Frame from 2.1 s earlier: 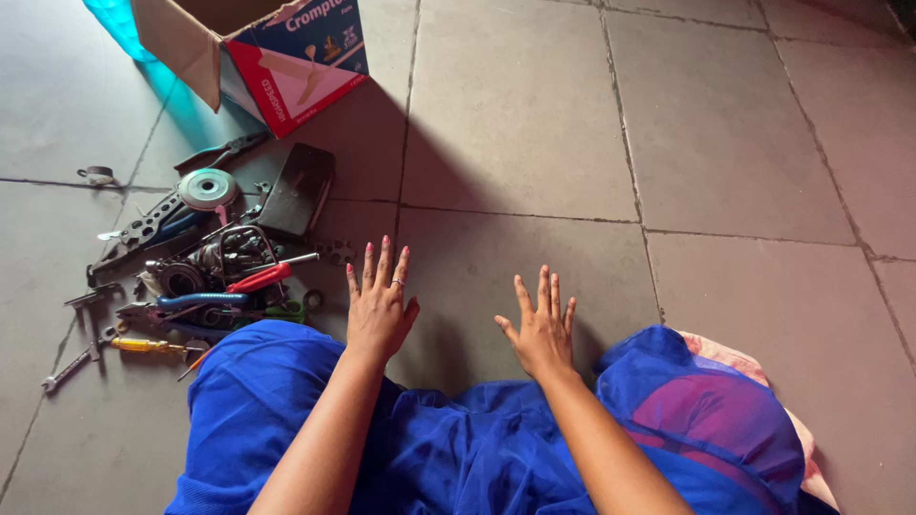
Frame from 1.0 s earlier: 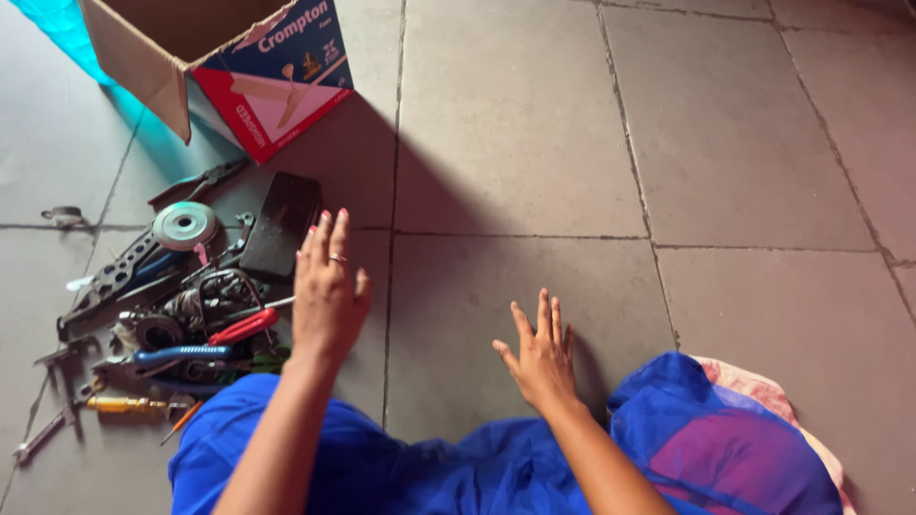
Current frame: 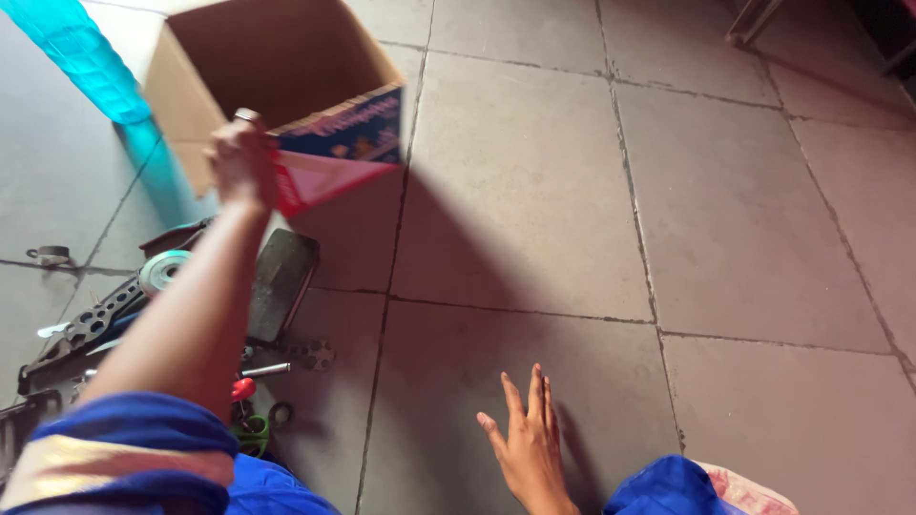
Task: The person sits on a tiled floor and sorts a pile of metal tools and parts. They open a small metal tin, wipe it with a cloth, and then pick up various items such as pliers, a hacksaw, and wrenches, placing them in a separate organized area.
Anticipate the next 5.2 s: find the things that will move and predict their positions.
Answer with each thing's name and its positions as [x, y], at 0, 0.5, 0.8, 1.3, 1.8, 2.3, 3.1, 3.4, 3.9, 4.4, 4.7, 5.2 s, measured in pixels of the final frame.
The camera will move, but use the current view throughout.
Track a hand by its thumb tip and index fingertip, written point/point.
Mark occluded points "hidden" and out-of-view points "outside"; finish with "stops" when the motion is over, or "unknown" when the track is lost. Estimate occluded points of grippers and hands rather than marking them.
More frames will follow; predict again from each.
Crompton cardboard box: [279, 103] [650, 217] [799, 309] [797, 341] [770, 265] [681, 226] [675, 216] stops
small rectangular metal tin: [286, 290] [286, 290] [286, 290] [286, 290] [286, 290] [286, 290] [242, 257] [258, 254] [360, 313] [422, 429] [415, 424] [370, 349]
flat dark tin lid: [282, 283] [282, 283] [282, 283] [282, 283] [282, 283] [282, 283] [237, 250] [259, 247] [372, 305] [439, 419] [449, 404] [503, 376]
left hand: [257, 129]/[259, 136] [581, 265]/[588, 254] [705, 355]/[728, 329] [345, 384]/[339, 329] [314, 377]/[304, 342] [299, 372]/[285, 336] [190, 343]/[176, 319] [195, 343]/[172, 317] [261, 331]/[252, 306] [418, 428]/[402, 369] [402, 434]/[404, 365] [352, 398]/[327, 324]
right hand: [483, 414]/[509, 369] [490, 415]/[521, 362] [481, 405]/[511, 364] [566, 388]/[589, 347] [625, 352]/[650, 322] [689, 337]/[699, 294] [185, 296]/[269, 242] [231, 296]/[302, 235] [378, 345]/[389, 338] [441, 474]/[443, 416] [462, 458]/[453, 406] [507, 420]/[529, 381]

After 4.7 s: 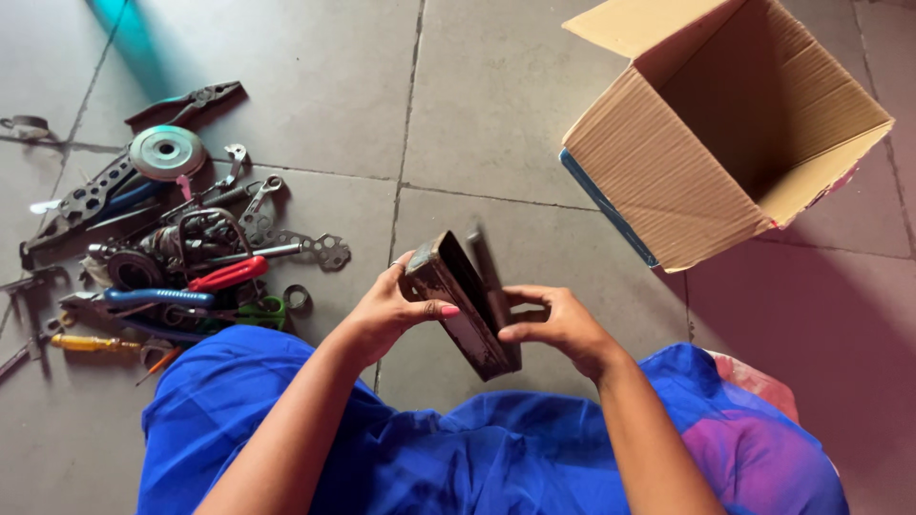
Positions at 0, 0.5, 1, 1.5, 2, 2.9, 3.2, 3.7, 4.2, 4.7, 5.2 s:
small rectangular metal tin: [461, 308] [419, 237] [445, 246] [454, 170] [413, 227] [434, 285] [443, 289] [446, 284] [404, 294] [416, 299] [427, 293]
flat dark tin lid: [492, 290] [538, 280] [517, 288] [517, 288] [517, 288] [551, 295] [552, 304] [547, 292] [538, 288] stops
left hand: [451, 313]/[447, 257] [402, 280]/[375, 214] [410, 294]/[396, 216] [379, 249]/[359, 228] [322, 217]/[357, 198] [469, 318]/[494, 266] [477, 305]/[499, 266] [478, 312]/[501, 265] [330, 253]/[406, 214] [336, 260]/[410, 222] [376, 247]/[412, 241]
right hand: [506, 337]/[494, 297] [541, 320]/[562, 286] [493, 317]/[535, 211] [473, 205]/[497, 149] [421, 275]/[463, 214] [574, 347]/[584, 316] [568, 344]/[578, 314] [564, 346]/[573, 315] [416, 316]/[419, 291] [491, 294]/[492, 265] [491, 287]/[484, 271]

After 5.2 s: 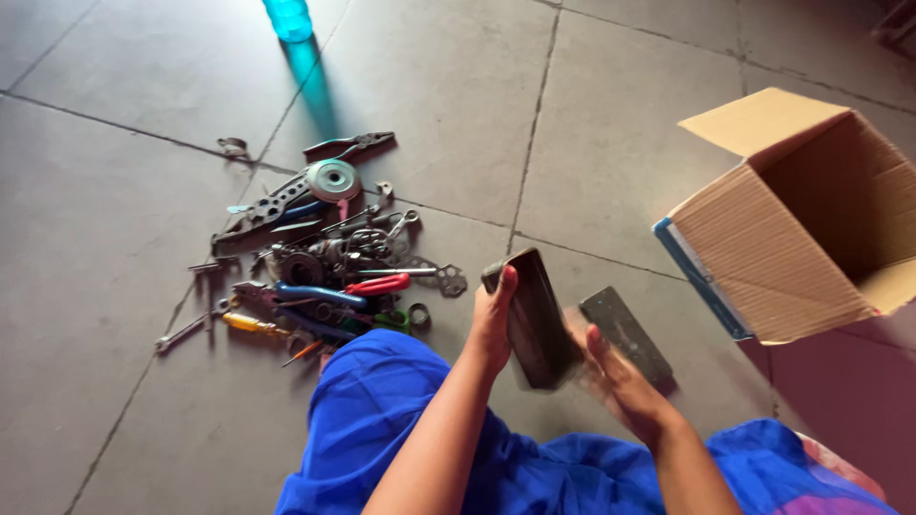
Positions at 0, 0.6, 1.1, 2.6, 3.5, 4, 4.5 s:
small rectangular metal tin: [532, 318] [504, 293] [544, 332] [565, 324] [591, 352] [596, 388] [586, 358]
left hand: [505, 269]/[523, 271] [514, 258]/[487, 236] [585, 400]/[608, 307] [497, 293]/[508, 312] [564, 386]/[552, 329] [555, 415]/[563, 351] [560, 391]/[562, 333]
right hand: [600, 321]/[580, 308] [562, 319]/[600, 289] [579, 382]/[616, 286] [693, 355]/[661, 296] [651, 336]/[654, 321] [596, 370]/[593, 334] [614, 347]/[608, 314]

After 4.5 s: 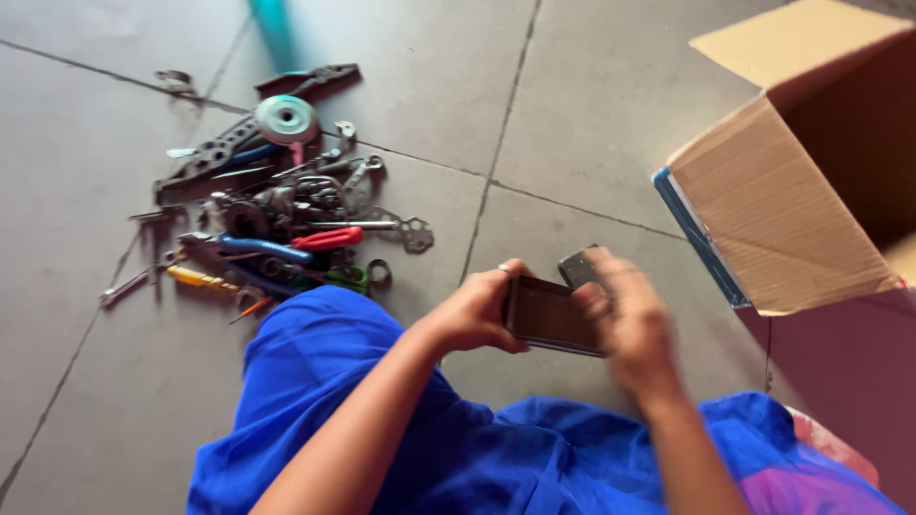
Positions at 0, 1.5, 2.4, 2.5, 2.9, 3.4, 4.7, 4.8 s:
small rectangular metal tin: [555, 316] [546, 336] [526, 290] [520, 288] [543, 276] [521, 286] [527, 299] [516, 305]
left hand: [523, 351]/[530, 289] [502, 363]/[513, 303] [498, 323]/[503, 248] [499, 322]/[498, 247] [512, 297]/[501, 282] [497, 292]/[493, 302] [525, 327]/[524, 271] [532, 329]/[521, 272]
right hand: [587, 305]/[584, 268] [574, 327]/[612, 270] [570, 274]/[617, 217] [575, 276]/[571, 242] [626, 303]/[631, 275] [562, 303]/[617, 258] [495, 358]/[545, 284] [513, 337]/[543, 271]

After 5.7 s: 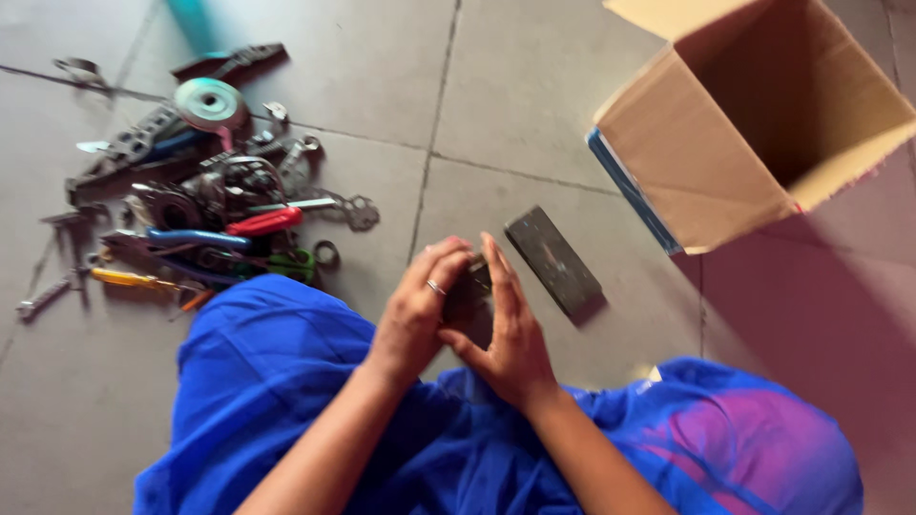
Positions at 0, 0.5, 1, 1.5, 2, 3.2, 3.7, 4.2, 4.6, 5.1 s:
small rectangular metal tin: [471, 298] [466, 268] [488, 276] [461, 281] [479, 271] [444, 60] stops
flat multi-hole wrench: [338, 207] [338, 207] [338, 207] [338, 207] [338, 207] [338, 207] [338, 207] [323, 199] [420, 220] [486, 268]
left hand: [463, 300]/[467, 252] [475, 302]/[449, 255] [479, 318]/[452, 230] [469, 311]/[474, 251] [468, 304]/[472, 240] [329, 172]/[310, 149] [256, 171]/[245, 154] [292, 173]/[284, 156] [364, 187]/[362, 175] [489, 246]/[482, 244]
right hand: [450, 329]/[497, 250] [511, 284]/[537, 232] [547, 266]/[554, 245] [433, 348]/[469, 265] [493, 277]/[534, 219] [475, 150]/[513, 92] [502, 236]/[518, 185] [349, 217]/[345, 190] [440, 234]/[433, 227] [543, 296]/[557, 262]

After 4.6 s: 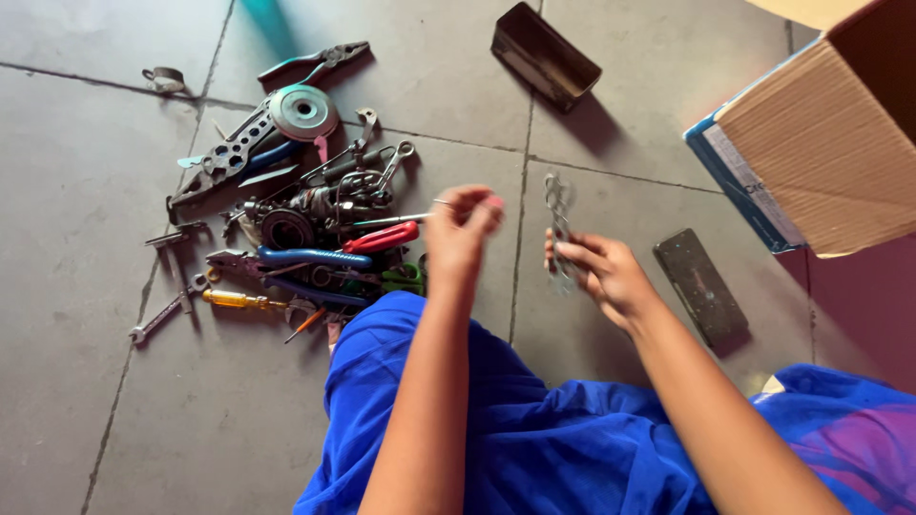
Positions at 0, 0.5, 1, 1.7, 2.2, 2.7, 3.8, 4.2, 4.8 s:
flat dark tin lid: [701, 288] [697, 279] [688, 264] [666, 144] [652, 149] stops
flat multi-hole wrench: [557, 235] [618, 283] [638, 253] [646, 250] stops
red-handled screwdriver: [376, 239] [376, 239] [376, 239] [376, 239] [376, 239] hidden [628, 249] [637, 247] [637, 247]
left hand: [496, 200]/[489, 187] [615, 258]/[605, 255] [637, 231]/[616, 227] [514, 214]/[509, 204] [443, 203]/[448, 188] [361, 194]/[365, 176] [375, 202]/[381, 186] [368, 200]/[382, 193] [346, 195]/[342, 188]
right hand: [567, 247]/[554, 239] [667, 309]/[680, 273] [670, 288]/[723, 237] [639, 190]/[660, 161] [612, 241]/[616, 222] [407, 231]/[396, 216] [623, 278]/[645, 273] [432, 233]/[428, 199] [396, 204]/[397, 183]

